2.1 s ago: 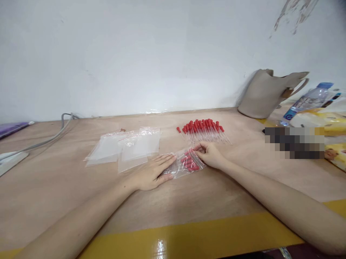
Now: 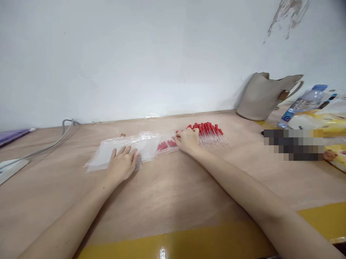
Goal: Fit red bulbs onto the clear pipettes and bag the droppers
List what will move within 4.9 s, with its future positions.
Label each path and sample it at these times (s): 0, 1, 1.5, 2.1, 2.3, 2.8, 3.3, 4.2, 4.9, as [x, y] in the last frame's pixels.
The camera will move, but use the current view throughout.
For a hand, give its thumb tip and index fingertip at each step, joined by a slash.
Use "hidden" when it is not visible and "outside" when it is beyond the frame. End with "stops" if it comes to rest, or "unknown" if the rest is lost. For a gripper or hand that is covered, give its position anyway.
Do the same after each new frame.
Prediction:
clear zip bag: [131, 155] [179, 171] [180, 170] [180, 169] [179, 169] [180, 170] [179, 169] [184, 168] [184, 168]
clear dropper with red bulb: [180, 137] [204, 146] [205, 153] [189, 166] [187, 170] [186, 173] [185, 172] [187, 176] [187, 176]
clear dropper with red bulb: hidden hidden hidden hidden hidden hidden hidden [196, 132] [209, 130]
left hand: [140, 154]/[140, 151] [174, 195]/[182, 174] [175, 194]/[183, 173] [176, 194]/[185, 174] [176, 194]/[186, 174] [172, 180]/[179, 170] [173, 179]/[181, 169] [172, 181]/[179, 173] [172, 181]/[179, 174]
right hand: [174, 136]/[177, 141] [200, 140]/[207, 128] [203, 152]/[202, 150] [195, 169]/[194, 165] [197, 173]/[195, 170] [195, 172]/[198, 171] [195, 172]/[197, 171] [193, 129]/[193, 131] [212, 120]/[214, 123]

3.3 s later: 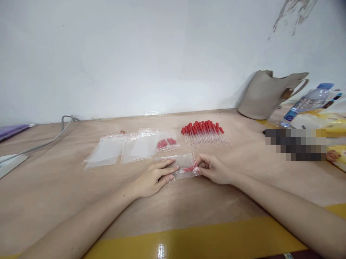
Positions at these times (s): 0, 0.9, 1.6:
clear dropper with red bulb: hidden [196, 130] [209, 129]
right hand: [194, 171]/[196, 169] [193, 127]/[193, 129] [213, 118]/[214, 121]

